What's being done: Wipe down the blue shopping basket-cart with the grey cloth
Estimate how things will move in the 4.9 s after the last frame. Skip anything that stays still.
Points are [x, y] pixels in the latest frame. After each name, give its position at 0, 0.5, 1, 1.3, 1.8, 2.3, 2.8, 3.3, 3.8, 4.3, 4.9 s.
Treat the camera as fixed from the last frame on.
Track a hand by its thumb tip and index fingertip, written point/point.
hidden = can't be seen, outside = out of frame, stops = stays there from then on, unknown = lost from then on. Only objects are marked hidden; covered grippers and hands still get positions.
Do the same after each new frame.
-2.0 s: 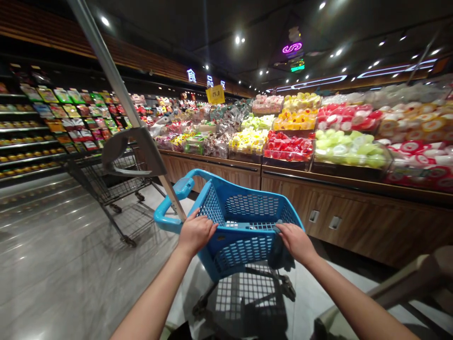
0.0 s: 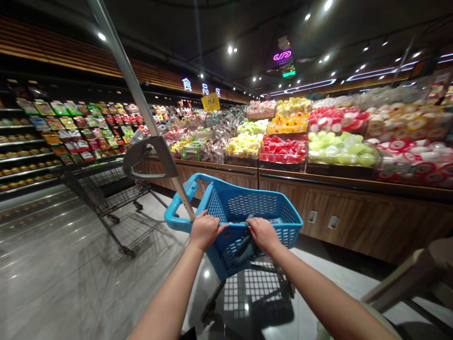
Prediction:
grey cloth: [246, 246] [283, 240] [231, 241] [263, 241] [292, 242] [245, 243] [283, 244] [254, 236] [277, 246] [270, 234] [276, 246]
left hand: [226, 222]/[217, 227] [230, 220]/[220, 224] [228, 219]/[221, 223] [228, 221]/[219, 225] [229, 220]/[221, 225] [229, 221]/[220, 225] [228, 223]/[222, 224] [230, 223]/[228, 216] [229, 223]/[226, 218] [231, 224]/[227, 214] [232, 224]/[226, 211]
right hand: [250, 226]/[247, 221] [282, 217]/[279, 217] [238, 222]/[234, 218] [260, 225]/[256, 221] [289, 221]/[285, 218] [247, 226]/[244, 217] [281, 230]/[277, 222] [254, 227]/[250, 220] [277, 228]/[273, 222] [267, 227]/[263, 220] [276, 229]/[272, 221]

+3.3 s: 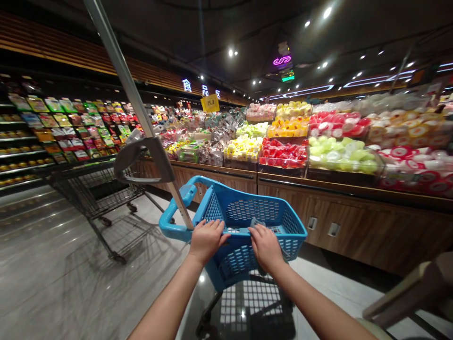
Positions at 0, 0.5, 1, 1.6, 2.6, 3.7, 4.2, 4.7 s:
grey cloth: [253, 247] [278, 259] [271, 245] [276, 258] [269, 257] [275, 259] [289, 255] [270, 259]
right hand: [254, 238]/[249, 229] [277, 238]/[273, 231] [267, 237]/[263, 229] [277, 239]/[272, 230] [270, 237]/[264, 229] [275, 241]/[268, 233] [287, 239]/[282, 231] [272, 242]/[265, 233]

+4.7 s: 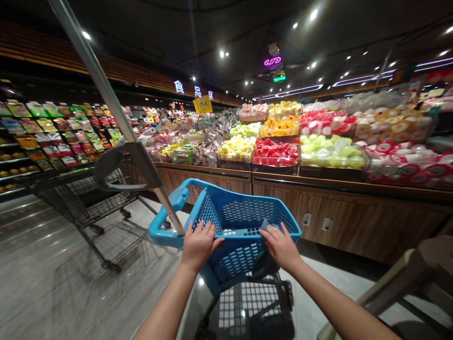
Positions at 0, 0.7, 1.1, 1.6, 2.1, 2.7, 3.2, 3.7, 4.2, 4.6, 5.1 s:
grey cloth: [265, 257] [276, 248] [252, 260] [281, 255] [236, 255] [262, 256] [287, 260] [241, 259] [282, 263] [295, 261] [247, 259]
left hand: [223, 237]/[217, 227] [224, 235]/[218, 227] [223, 236]/[217, 227] [223, 237]/[216, 233] [224, 235]/[217, 233] [223, 237]/[216, 234] stops
right hand: [268, 241]/[261, 232] [276, 239]/[269, 227] [254, 242]/[247, 230] [281, 238]/[276, 228] [237, 238]/[232, 223] [263, 241]/[255, 229] [283, 239]/[277, 228] [241, 241]/[236, 230] [283, 243]/[277, 232] [288, 241]/[283, 232] [245, 244]/[240, 233]

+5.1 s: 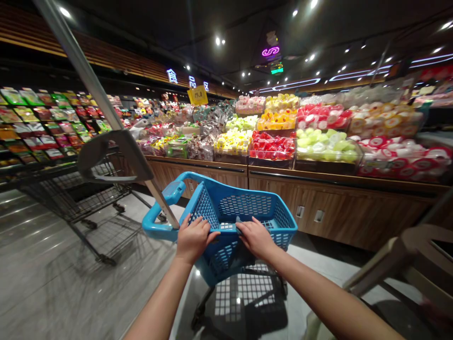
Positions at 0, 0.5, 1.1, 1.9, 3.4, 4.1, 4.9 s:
grey cloth: [242, 249] [275, 255] [245, 250] [287, 255] [282, 253] [231, 252] [283, 250]
right hand: [241, 236]/[235, 224] [276, 238]/[270, 226] [245, 238]/[239, 226] [288, 238]/[282, 227] [283, 234]/[280, 225] [231, 232]/[225, 223] [284, 233]/[279, 223]

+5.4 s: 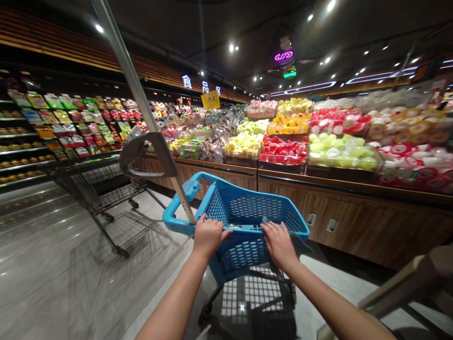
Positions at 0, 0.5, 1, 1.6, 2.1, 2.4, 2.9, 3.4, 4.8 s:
grey cloth: [273, 244] [267, 261] [284, 258] [254, 253] [257, 249] [224, 253] [269, 242] [231, 251] [258, 244]
left hand: [231, 229]/[221, 232] [226, 233]/[216, 235] [235, 235]/[223, 236] [208, 244]/[212, 230] [203, 230]/[204, 219] [204, 229]/[204, 220] stops
right hand: [266, 237]/[261, 226] [271, 241]/[262, 231] [276, 239]/[269, 229] [253, 232]/[247, 223] [251, 226]/[245, 217] [230, 229]/[222, 217] [264, 224]/[259, 216] [235, 230]/[228, 218] [257, 229]/[251, 218]

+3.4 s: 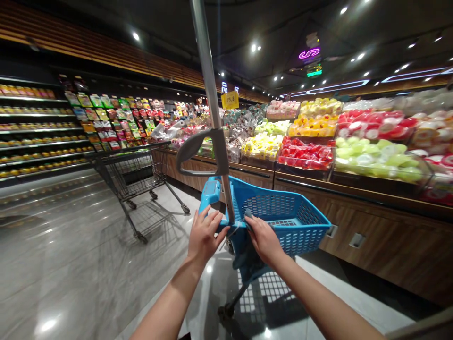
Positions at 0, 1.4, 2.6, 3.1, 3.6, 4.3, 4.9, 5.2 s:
blue shopping basket-cart: [263, 230] [261, 231] [266, 232] [269, 234] [266, 238] [270, 238] stops
grey cloth: [246, 251] [273, 247] [283, 252] [252, 253] [298, 266] [254, 253] [263, 259] [301, 273]
left hand: [227, 227]/[225, 216] [224, 227]/[224, 219] [225, 225]/[228, 218] [220, 222]/[225, 219] [210, 221]/[214, 217] [223, 220]/[216, 217] [222, 214]/[204, 197] [222, 215]/[207, 199]
right hand: [250, 230]/[244, 218] [273, 232]/[267, 221] [282, 233]/[277, 222] [255, 235]/[249, 222] [298, 247]/[292, 235] [255, 238]/[250, 223] [265, 243]/[258, 229] [299, 254]/[292, 239]

